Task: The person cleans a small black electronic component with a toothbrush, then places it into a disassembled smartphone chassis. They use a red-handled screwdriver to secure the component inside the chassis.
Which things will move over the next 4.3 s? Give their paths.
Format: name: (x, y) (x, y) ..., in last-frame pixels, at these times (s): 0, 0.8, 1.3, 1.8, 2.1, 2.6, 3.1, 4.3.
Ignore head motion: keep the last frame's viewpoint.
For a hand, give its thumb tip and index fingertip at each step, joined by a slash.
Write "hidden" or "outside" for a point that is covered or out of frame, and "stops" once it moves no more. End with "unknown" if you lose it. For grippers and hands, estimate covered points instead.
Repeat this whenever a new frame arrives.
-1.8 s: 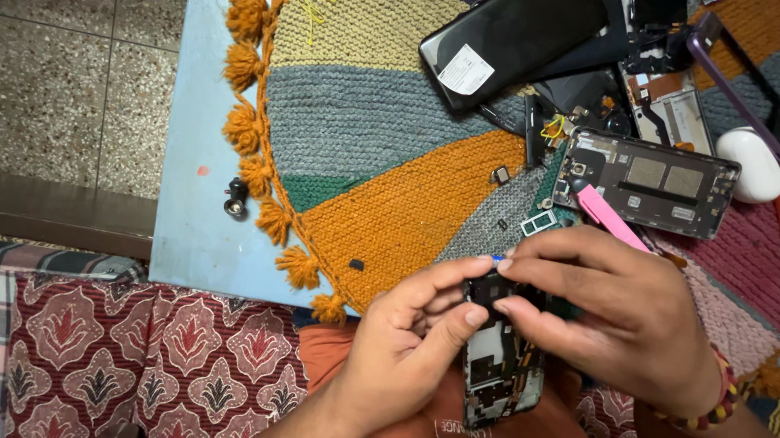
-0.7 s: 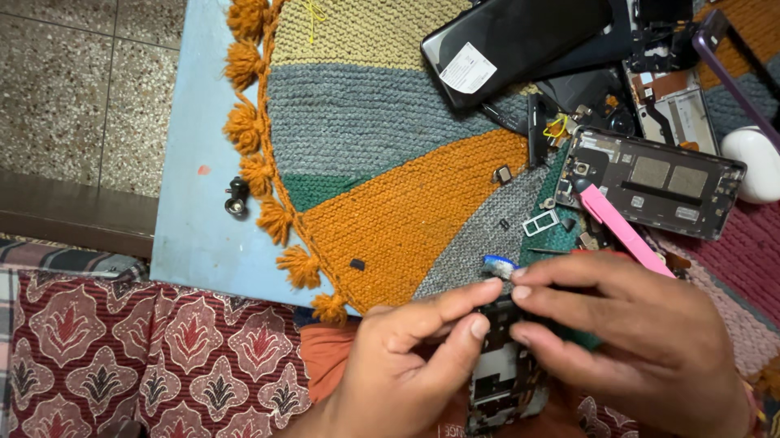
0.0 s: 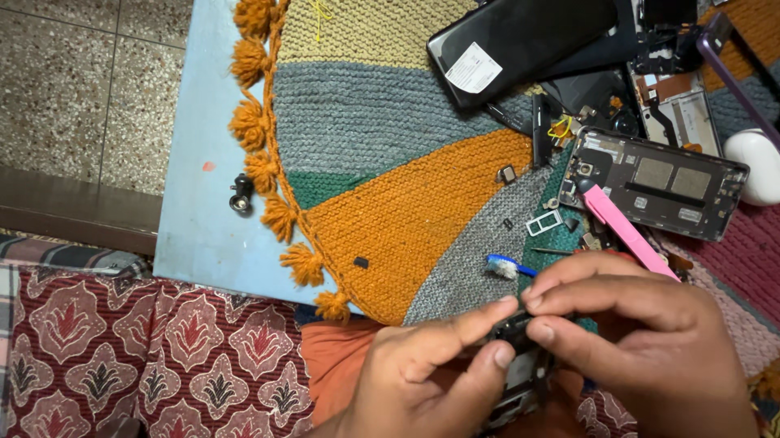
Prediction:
disassembled smartphone chassis: (522, 375) (510, 354) (517, 351) (524, 354) (527, 356) (531, 357) (529, 358) (528, 363)
black component with flex cable: (516, 328) (499, 291) (521, 301) (538, 318) (550, 298) (524, 290) (528, 290) (520, 299)
left hand: (503, 357)/(508, 303) (489, 328)/(489, 258) (492, 330)/(487, 254) (500, 336)/(500, 262) (504, 337)/(505, 258) (504, 336)/(497, 255) (509, 336)/(507, 262) (514, 333)/(517, 274)
right hand: (540, 335)/(535, 314) (519, 310)/(517, 266) (544, 330)/(549, 307) (573, 348)/(572, 326) (579, 314)/(586, 282) (552, 309)/(552, 282) (571, 325)/(540, 278) (558, 342)/(533, 288)

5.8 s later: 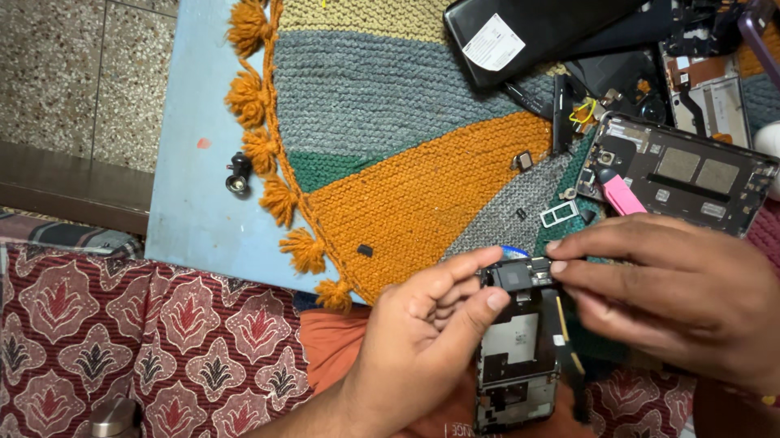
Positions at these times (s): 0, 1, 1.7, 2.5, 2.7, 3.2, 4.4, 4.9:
disassembled smartphone chassis: (517, 348) (531, 357) (511, 347) (537, 388) (544, 394) (568, 390) (576, 392) (574, 393)
black component with flex cable: (522, 275) (524, 283) (504, 276) (544, 351) (543, 358) (559, 357) (568, 361) (572, 357)
left hand: (494, 302)/(501, 257) (531, 309)/(512, 264) (490, 295)/(487, 267) (518, 371)/(511, 355) (518, 381)/(517, 360) (540, 387)/(538, 332) (550, 395)/(557, 346) (542, 386)/(558, 338)
right hand: (575, 306)/(560, 271) (578, 319)/(561, 279) (547, 302)/(540, 274) (572, 361)/(562, 322) (572, 370)/(557, 346) (607, 389)/(588, 344) (624, 382)/(606, 349) (607, 365)/(609, 350)

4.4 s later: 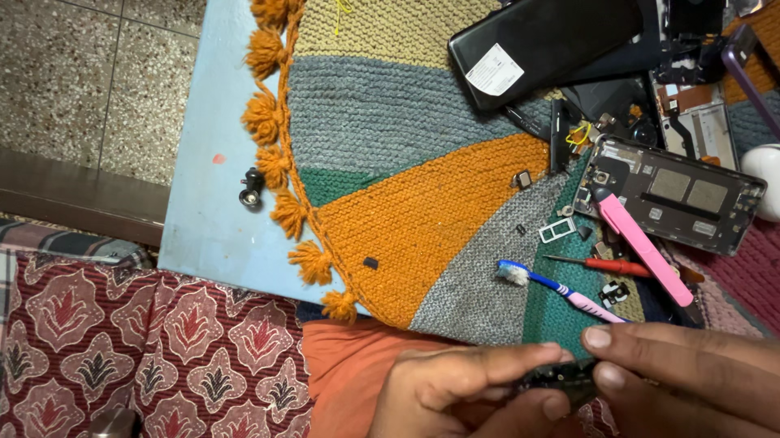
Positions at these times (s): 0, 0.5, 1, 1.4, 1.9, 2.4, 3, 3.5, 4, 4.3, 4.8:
disassembled smartphone chassis: (575, 408) (573, 408) (562, 389) (562, 385) (562, 383) (536, 367) (525, 372) (541, 369) (551, 369) (553, 375) (563, 366)
black component with flex cable: (568, 376) (571, 371) (568, 351) (562, 346) (562, 344) (538, 308) (530, 311) (549, 320) (574, 335) (576, 345) (582, 344)
left hand: (550, 410)/(557, 361) (542, 401)/(558, 353) (535, 379)/(545, 328) (537, 378)/(548, 329) (537, 377)/(542, 327) (527, 343)/(527, 280) (520, 335)/(522, 286) (530, 359)/(533, 299) (535, 357)/(536, 286) (527, 358)/(551, 323) (551, 380)/(561, 343)
right hand: (624, 398)/(605, 364) (606, 380)/(608, 365) (610, 387)/(598, 350) (605, 385)/(597, 349) (593, 377)/(589, 342) (588, 346)/(571, 297) (586, 357)/(560, 304) (593, 358)/(583, 312) (617, 381)/(596, 342) (613, 380)/(603, 360) (612, 387)/(594, 362)

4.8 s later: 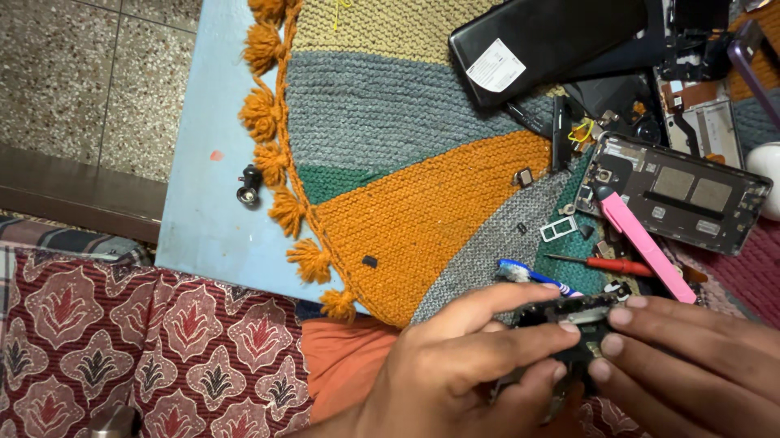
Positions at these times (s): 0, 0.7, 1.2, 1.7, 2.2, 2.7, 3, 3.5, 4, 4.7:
disassembled smartphone chassis: (563, 365) (532, 363) (528, 361) (527, 362) (524, 364) (509, 354) (491, 346) (496, 354) stops
black component with flex cable: (583, 343) (549, 325) (541, 308) (541, 306) (533, 300) (512, 279) (489, 265) (496, 272) (499, 278) (498, 283)
left hand: (551, 379)/(561, 343) (520, 349)/(522, 333) (501, 332)/(498, 320) (503, 332)/(497, 318) (518, 319)/(502, 308) (484, 282)/(468, 275) (464, 267)/(448, 264) (470, 273)/(456, 271) (472, 275)/(461, 274) (469, 284)/(462, 279)
right hand: (612, 387)/(595, 362) (611, 391)/(576, 329) (586, 346)/(569, 305) (594, 342)/(568, 296) (589, 343)/(548, 296) (568, 318)/(542, 274) (524, 336)/(497, 295) (529, 274)/(526, 258) (530, 269)/(526, 269) (534, 308)/(532, 283)

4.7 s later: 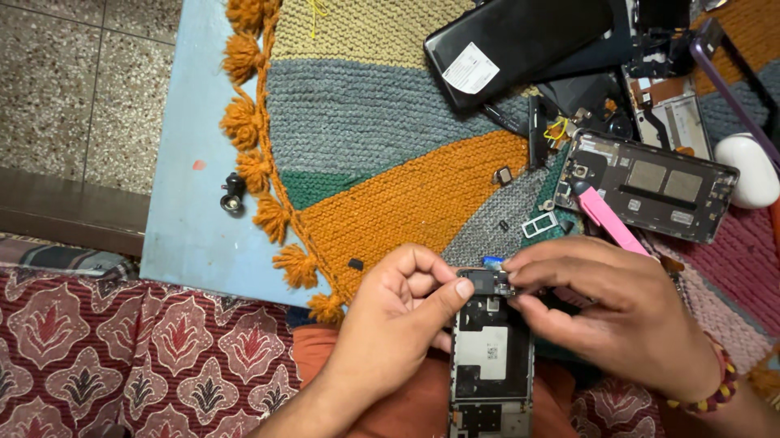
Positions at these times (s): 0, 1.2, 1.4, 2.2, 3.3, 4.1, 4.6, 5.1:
disassembled smartphone chassis: (492, 358) (390, 223) (375, 225) (457, 281) (470, 278) (477, 280) stops
black component with flex cable: (490, 282) (564, 249) (536, 302) (517, 245) (514, 204) (456, 219) (452, 222) (451, 225)
blue and pink toothbrush: (495, 260) (495, 260) (495, 260) (559, 209) hidden hidden hidden hidden
left hand: (461, 285)/(454, 280) (392, 129)/(375, 134) (358, 150)/(340, 155) (424, 248)/(414, 247) (449, 250)/(442, 213) (459, 278)/(452, 233) (467, 286)/(456, 237) (472, 287)/(458, 237)
right hand: (526, 305)/(523, 281) (587, 272)/(595, 267) (551, 312)/(548, 295) (532, 268)/(541, 258) (535, 227)/(538, 208) (484, 232)/(482, 216) stops

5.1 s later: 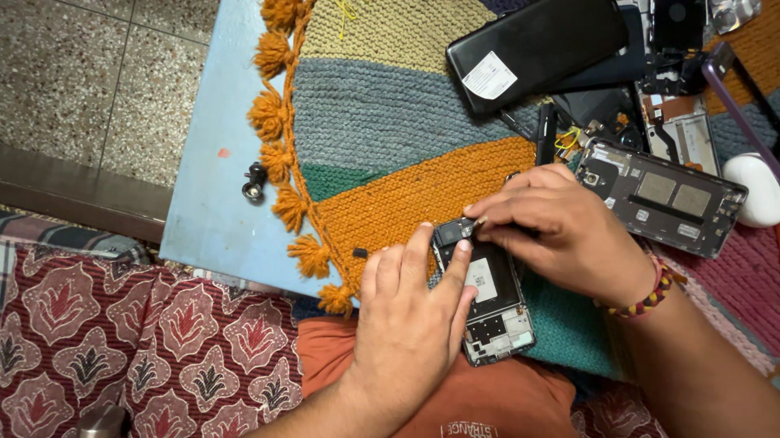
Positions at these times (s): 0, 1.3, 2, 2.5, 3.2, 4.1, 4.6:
disassembled smartphone chassis: (486, 290) (483, 297) (479, 305) (486, 322) (495, 341) (491, 308) (495, 311)
black component with flex cable: (458, 231) (460, 236) (461, 245) (490, 276) (504, 325) (486, 263) (489, 266)
left hand: (475, 293)/(464, 243) (444, 273)/(455, 234) (457, 250)/(439, 222) (478, 295)/(476, 270) (493, 347)/(494, 317) (464, 278)/(477, 243) (484, 295)/(486, 251)
right hand: (488, 241)/(485, 224) (490, 247)/(486, 230) (493, 257)/(491, 238) (525, 289)/(529, 245) (541, 328)/(531, 301) (517, 260)/(509, 244) (523, 266)/(515, 247)

